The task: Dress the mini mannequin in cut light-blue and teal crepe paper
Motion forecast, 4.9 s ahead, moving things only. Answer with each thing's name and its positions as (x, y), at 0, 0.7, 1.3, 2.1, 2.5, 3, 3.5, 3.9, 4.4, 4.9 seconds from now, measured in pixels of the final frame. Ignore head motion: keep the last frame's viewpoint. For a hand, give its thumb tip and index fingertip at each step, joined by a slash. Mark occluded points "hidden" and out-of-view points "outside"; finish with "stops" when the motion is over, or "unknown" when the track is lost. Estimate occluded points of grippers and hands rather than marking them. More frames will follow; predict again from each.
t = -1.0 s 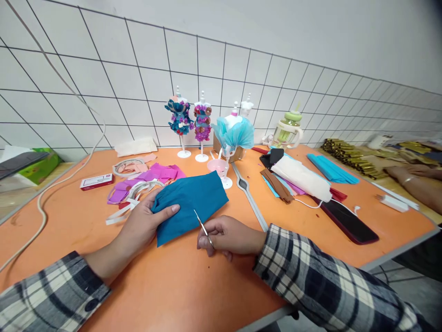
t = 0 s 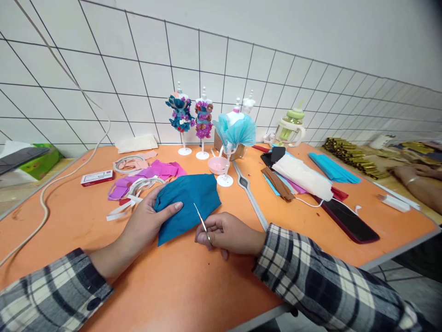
large folded teal crepe paper: (186, 206) (183, 219) (180, 234) (182, 228) (183, 227) (183, 226) (183, 228) stops
small metal scissors: (203, 224) (204, 228) (203, 240) stops
right hand: (192, 241)/(195, 242) (196, 251)/(202, 248) (196, 263)/(207, 262) (194, 262)/(207, 258) (194, 261)/(210, 257) (194, 259)/(213, 256) (194, 264)/(212, 256) (192, 264)/(213, 256) (192, 268)/(215, 254) (192, 269)/(214, 256)

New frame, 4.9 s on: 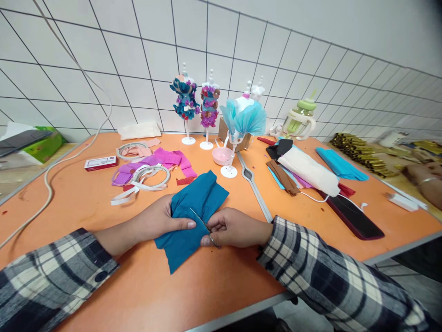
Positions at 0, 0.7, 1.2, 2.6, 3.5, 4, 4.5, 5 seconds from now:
large folded teal crepe paper: (189, 219) (190, 218) (190, 220) (187, 229) (187, 233) (186, 236) (187, 238) (186, 241)
left hand: (197, 226)/(193, 217) (196, 208)/(192, 202) (197, 210)/(194, 202) (199, 217)/(199, 207) (202, 222)/(206, 201) (203, 222)/(207, 198) (204, 224)/(208, 194) (204, 226)/(208, 194)

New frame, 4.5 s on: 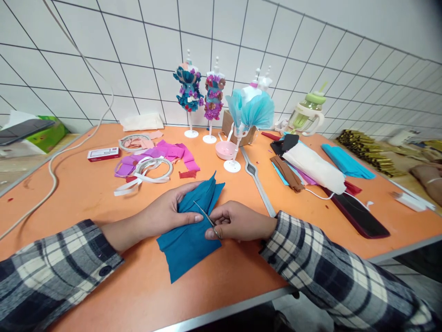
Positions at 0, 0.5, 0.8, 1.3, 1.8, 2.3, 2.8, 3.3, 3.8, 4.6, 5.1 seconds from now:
large folded teal crepe paper: (189, 231) (189, 234) (189, 236) (189, 240) (190, 245) (190, 245) (189, 246) (190, 250) (190, 254) (189, 252) (179, 224)
teal crepe paper strip: hidden hidden hidden hidden hidden hidden hidden hidden hidden (214, 209) (210, 197)
small metal scissors: (208, 218) (207, 219) (208, 220) (208, 220) (208, 220) (207, 221) (207, 220) (208, 221) (207, 220) (222, 216) (224, 190)
left hand: (207, 217)/(211, 187) (207, 219)/(211, 187) (207, 221)/(212, 188) (208, 224)/(214, 190) (210, 230)/(216, 194) (209, 229)/(216, 192) (207, 230)/(215, 194) (208, 233)/(217, 197) (210, 236)/(220, 200) (205, 231)/(214, 209) (188, 197)/(193, 179)
right hand: (202, 246)/(221, 236) (203, 248)/(222, 236) (203, 247)/(223, 235) (204, 247)/(223, 236) (204, 246)/(221, 236) (204, 248)/(219, 238) (203, 248)/(218, 238) (203, 249)/(218, 238) (200, 245)/(217, 239) (223, 225)/(213, 237) (218, 204)/(216, 200)

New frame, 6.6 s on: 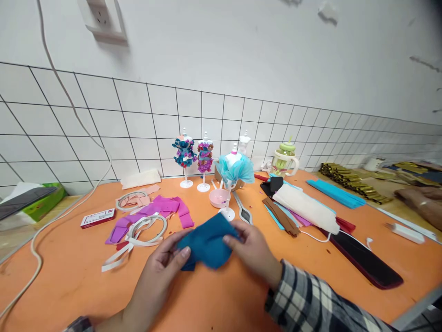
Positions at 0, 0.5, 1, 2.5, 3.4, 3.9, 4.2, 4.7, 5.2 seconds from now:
large folded teal crepe paper: (209, 242) (307, 192) hidden hidden hidden hidden hidden hidden hidden
teal crepe paper strip: (188, 264) (188, 264) (188, 264) (207, 248) (196, 262) (185, 242) (188, 239) (185, 249) (184, 249)
left hand: (189, 245)/(189, 237) (209, 283)/(216, 283) (207, 295)/(218, 303) (200, 264)/(199, 252) (201, 263)/(200, 253) (169, 245)/(162, 234) (170, 240)/(161, 238) (161, 262)/(168, 245) (157, 256)/(159, 246)
right hand: (225, 235)/(224, 227) (318, 193)/(332, 186) (290, 195)/(289, 193) (201, 251)/(206, 221) (200, 264)/(195, 235) (219, 237)/(220, 211) (227, 234)/(225, 209) (231, 222)/(231, 211) (236, 220)/(234, 211)

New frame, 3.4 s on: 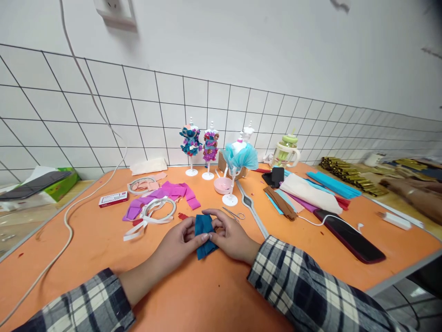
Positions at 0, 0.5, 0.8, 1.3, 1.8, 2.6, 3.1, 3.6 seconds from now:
teal crepe paper strip: (205, 235) (195, 218) (197, 217) (194, 226) (193, 226) (185, 223) (184, 232) (187, 252)
small metal scissors: (234, 215) hidden hidden hidden hidden (236, 215) (244, 213) (218, 222)
left hand: (210, 235)/(207, 229) (182, 219)/(173, 213) (181, 217)/(172, 216) (174, 234)/(178, 223) (170, 230)/(171, 223) (165, 229)/(168, 216) (172, 235)/(172, 221) unknown
right hand: (207, 238)/(203, 215) (224, 216)/(225, 195) (231, 214)/(230, 193) (234, 205)/(234, 197) (239, 204)/(237, 197) (240, 217)/(237, 216) (253, 218)/(248, 217) (223, 231)/(219, 226)

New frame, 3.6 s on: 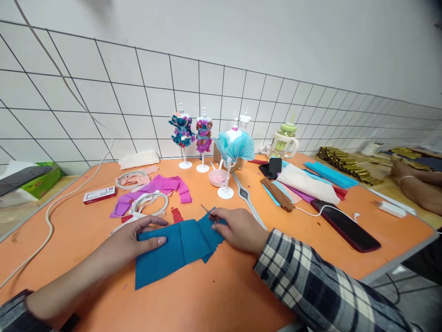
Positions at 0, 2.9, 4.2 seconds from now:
teal crepe paper strip: (180, 247) (161, 280) (159, 279)
small metal scissors: (211, 215) (216, 216) (222, 271)
right hand: (217, 224)/(213, 218) (216, 228)/(210, 214) (220, 299)/(216, 285)

